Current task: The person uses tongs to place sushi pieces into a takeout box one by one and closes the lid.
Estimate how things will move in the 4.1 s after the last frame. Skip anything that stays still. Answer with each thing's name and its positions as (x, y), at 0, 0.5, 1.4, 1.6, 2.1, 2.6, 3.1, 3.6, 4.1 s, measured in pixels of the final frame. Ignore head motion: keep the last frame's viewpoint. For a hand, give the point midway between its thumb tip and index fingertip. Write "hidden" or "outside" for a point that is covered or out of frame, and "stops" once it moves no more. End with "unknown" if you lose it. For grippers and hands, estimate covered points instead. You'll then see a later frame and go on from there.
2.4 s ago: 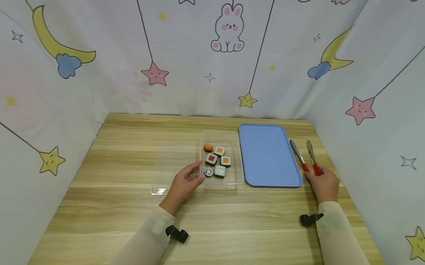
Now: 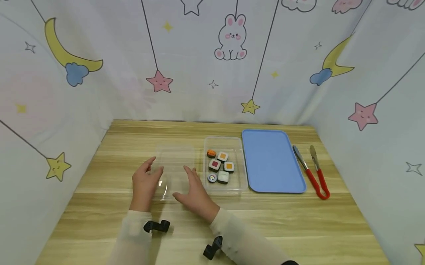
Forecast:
clear plastic takeout box lid: (175, 173) (176, 161) (203, 154) (206, 154) (212, 150) (216, 146) (218, 143) (222, 145) (224, 151)
left hand: (157, 161) (158, 156) (179, 150) (183, 149) (188, 143) (192, 142) (195, 144) (197, 148) (200, 149)
right hand: (177, 177) (191, 162) (221, 153) (223, 153) (229, 149) (233, 146) (235, 146) (239, 148) (240, 147)

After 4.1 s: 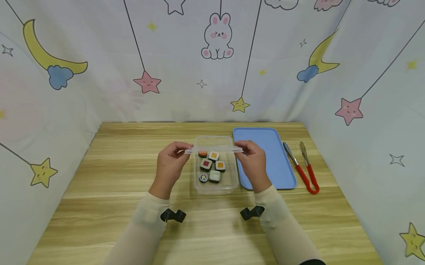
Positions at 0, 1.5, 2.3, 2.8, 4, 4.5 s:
clear plastic takeout box lid: (213, 150) (214, 155) (215, 158) (216, 158) (215, 162) (216, 162)
left hand: (189, 149) (189, 148) (192, 150) (192, 152) (195, 157) (196, 158)
right hand: (229, 146) (230, 147) (231, 148) (230, 151) (227, 155) (228, 155)

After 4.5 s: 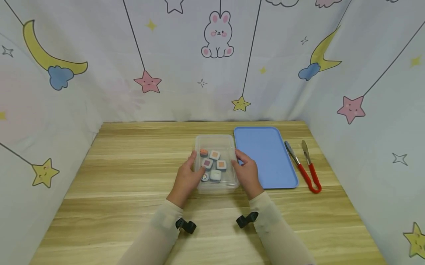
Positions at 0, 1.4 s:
left hand: (197, 158) (212, 155)
right hand: (229, 154) (214, 153)

